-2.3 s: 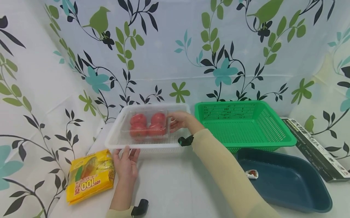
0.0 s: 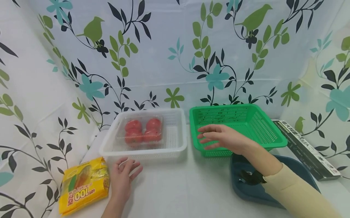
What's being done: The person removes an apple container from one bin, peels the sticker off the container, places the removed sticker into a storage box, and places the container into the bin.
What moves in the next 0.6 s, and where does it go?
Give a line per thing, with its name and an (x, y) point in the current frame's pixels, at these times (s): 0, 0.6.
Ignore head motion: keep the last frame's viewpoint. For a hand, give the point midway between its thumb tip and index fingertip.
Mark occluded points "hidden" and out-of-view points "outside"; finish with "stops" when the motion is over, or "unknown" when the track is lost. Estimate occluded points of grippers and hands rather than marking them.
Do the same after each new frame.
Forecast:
left hand: (127, 156) (149, 157)
right hand: (197, 132) (202, 145)

